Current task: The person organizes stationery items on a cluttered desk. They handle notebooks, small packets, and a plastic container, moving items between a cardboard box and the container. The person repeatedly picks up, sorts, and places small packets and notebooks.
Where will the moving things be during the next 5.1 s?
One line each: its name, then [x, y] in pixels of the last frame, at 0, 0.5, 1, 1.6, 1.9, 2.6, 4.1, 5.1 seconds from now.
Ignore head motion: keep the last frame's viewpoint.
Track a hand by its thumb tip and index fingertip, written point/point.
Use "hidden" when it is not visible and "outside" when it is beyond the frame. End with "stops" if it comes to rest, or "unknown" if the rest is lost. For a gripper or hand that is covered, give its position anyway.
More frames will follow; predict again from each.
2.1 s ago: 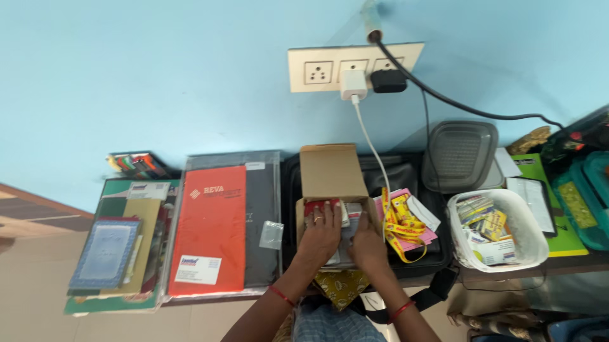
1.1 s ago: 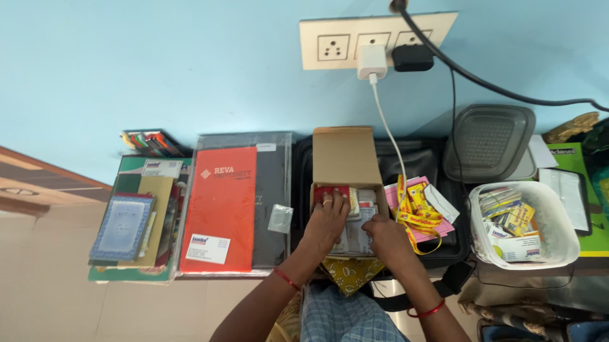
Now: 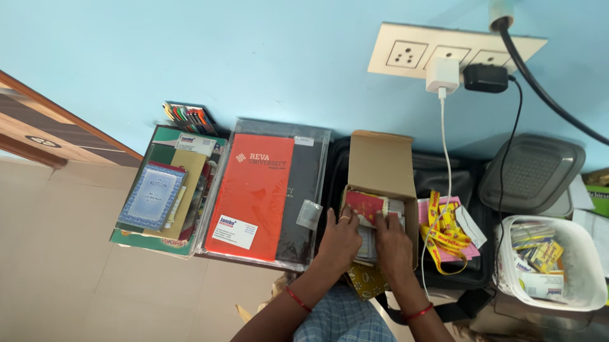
small red spiral notebook: [365, 207] [367, 207] [368, 205] [362, 200] [363, 199] [371, 195] stops
white business card: [234, 232] [234, 232] [234, 232] [234, 232] [234, 232] [238, 231] [196, 182] [199, 136]
left hand: [350, 245]/[349, 236] [351, 249]/[353, 228] [352, 244]/[356, 218] [342, 244]/[332, 219] [267, 243]/[267, 236] [236, 243]/[214, 222] [144, 204]/[143, 201] [142, 149]/[144, 144]
right hand: [380, 231]/[380, 214] [392, 233]/[389, 210] [396, 214]/[394, 198] [375, 210]/[377, 194] [364, 226]/[355, 214] [389, 205]/[383, 189] [199, 182]/[202, 173] [201, 127]/[206, 126]

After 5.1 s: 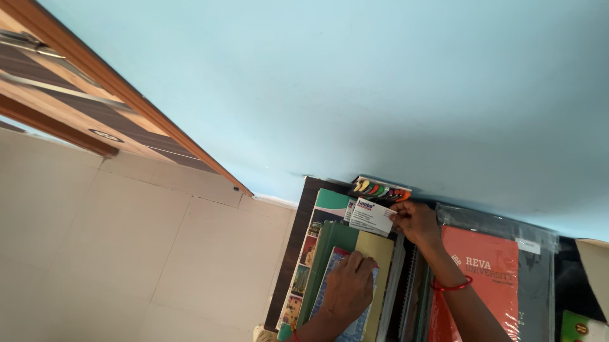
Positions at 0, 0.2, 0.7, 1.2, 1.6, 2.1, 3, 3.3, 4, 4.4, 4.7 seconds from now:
open cardboard box: [590, 304] [590, 304] [590, 304] [590, 304] [590, 304] [590, 304] [590, 304] [590, 304] [590, 304] outside outside
white business card: [373, 217] [371, 216] [376, 213] [393, 218] [494, 287] [504, 282] [505, 277] [503, 277] [506, 281] stops
stack of white business cards: [352, 211] [352, 211] [373, 213] [389, 218] [486, 283] [495, 279] [499, 276] [499, 276] [505, 282] stops
left hand: [370, 271]/[374, 265] [352, 243]/[355, 237] [364, 214]/[353, 204] [389, 220]/[391, 204] [481, 289]/[490, 285] [502, 292]/[508, 277] [502, 301]/[508, 275] [513, 302]/[512, 276] [539, 321]/[535, 291] outside outside
right hand: [391, 216]/[392, 212] [391, 216]/[395, 204] [381, 225]/[393, 215] [404, 231]/[415, 219] [517, 308]/[526, 301] [544, 309]/[553, 290] [546, 314]/[558, 294] [539, 311]/[552, 295] outside outside outside

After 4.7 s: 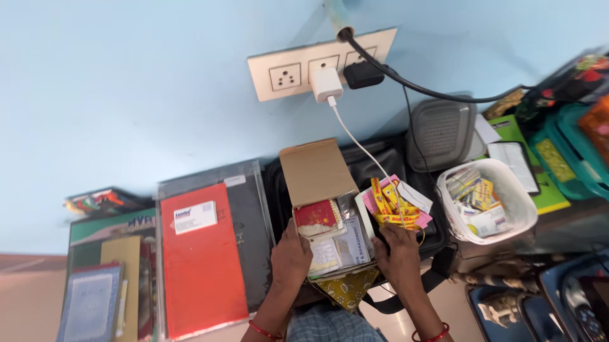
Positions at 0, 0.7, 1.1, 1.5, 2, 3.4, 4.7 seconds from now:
yellow lanyard with red card holder: [393, 206] [404, 206] [397, 210] [396, 200] [396, 212] outside outside
white paper slip: [415, 197] [415, 197] [415, 197] [415, 192] [334, 243] stops
left hand: [304, 236]/[291, 214] [307, 240]/[294, 223] [389, 257]/[390, 241] [391, 256]/[395, 246] [366, 246]/[361, 230] outside outside
right hand: [375, 239]/[381, 224] [402, 230]/[407, 214] [396, 240]/[411, 200] [416, 219]/[417, 198] [408, 215]/[401, 210] outside/[503, 336] outside

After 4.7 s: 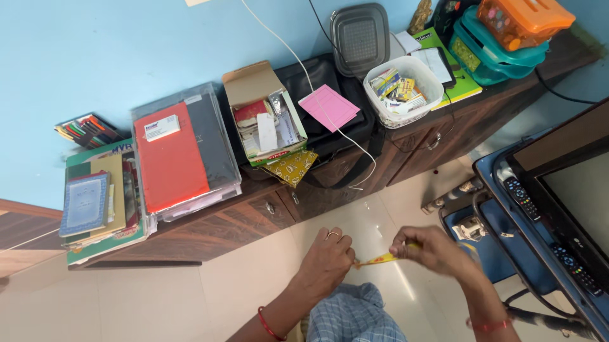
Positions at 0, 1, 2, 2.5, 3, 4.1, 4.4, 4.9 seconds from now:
yellow lanyard with red card holder: [373, 260] [332, 220] [354, 288] [358, 247] [346, 214] [428, 96] [511, 6] outside
left hand: [346, 260]/[343, 258] [324, 221]/[324, 221] [343, 292]/[350, 286] [349, 241]/[351, 238] [338, 211]/[337, 218] [412, 86]/[401, 86] [393, 82]/[385, 81] [387, 89]/[385, 90]
right hand: [392, 248]/[395, 249] [363, 258]/[347, 263] [348, 277]/[348, 281] [386, 250]/[363, 237] [377, 244]/[375, 229] [433, 91]/[429, 84] [516, 4]/outside outside

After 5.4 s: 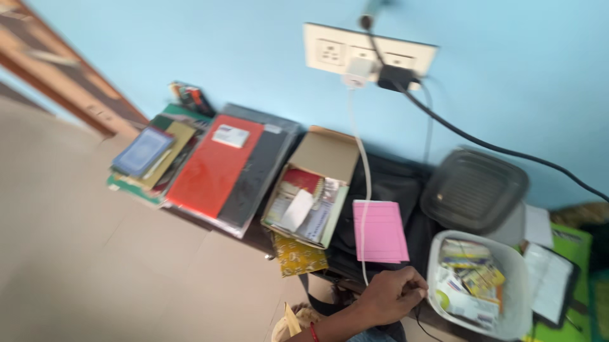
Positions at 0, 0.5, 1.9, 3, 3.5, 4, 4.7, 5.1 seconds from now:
small red spiral notebook: [301, 181] [301, 181] [301, 181] [305, 177] [310, 178] stops
pink paper cards: [380, 231] [380, 231] [380, 231] [346, 198] [307, 200] [304, 210] [308, 212] [301, 206]
left hand: [421, 293]/[420, 288] [276, 205]/[278, 199] [289, 192]/[291, 188] [296, 194]/[307, 174] [299, 195]/[306, 183] [298, 172]/[305, 165] stops
right hand: [553, 235]/[570, 226] [323, 216]/[325, 202] [286, 215]/[288, 201] [336, 207]/[345, 201] [305, 215]/[302, 208] [305, 232]/[295, 218] [302, 230]/[299, 221] [300, 223]/[293, 210]

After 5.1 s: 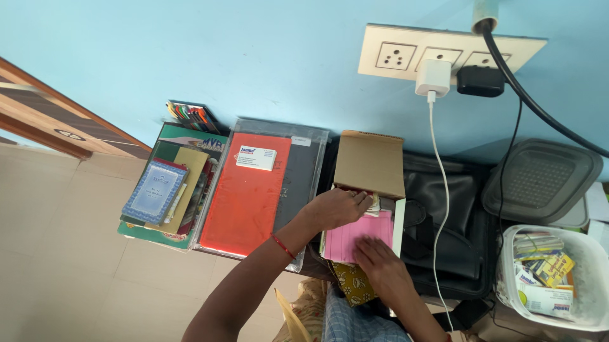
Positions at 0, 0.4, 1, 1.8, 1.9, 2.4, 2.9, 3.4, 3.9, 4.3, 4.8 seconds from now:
pink paper cards: [358, 237] [373, 239] [359, 240] [359, 238] [362, 236] [390, 249] stops
yellow and blue packets: [538, 247] [538, 247] [538, 247] [538, 247] [538, 247] [538, 247] [538, 247] [564, 259] [591, 263] [560, 272] [561, 271]
small yellow printed packet: [556, 270] [556, 270] [556, 270] [556, 270] [556, 270] [556, 270] [556, 270] [556, 270] [556, 270] [562, 275] [568, 279]
left hand: [356, 208]/[364, 197] [358, 241]/[365, 213] [349, 254]/[348, 251] [345, 259]/[348, 248] [346, 252]/[347, 238] [392, 241]/[385, 205] [389, 238]/[382, 206] [424, 260]/[430, 245] [546, 302]/[545, 279] [581, 276]/[547, 249] [583, 277]/[546, 251]
right hand: [369, 263]/[357, 248] [375, 265]/[380, 239] [373, 244]/[369, 221] [364, 250]/[379, 222] [363, 259]/[373, 234] [418, 304]/[420, 294] outside [580, 277]/[594, 254] [600, 280]/outside [607, 286]/[593, 259] outside

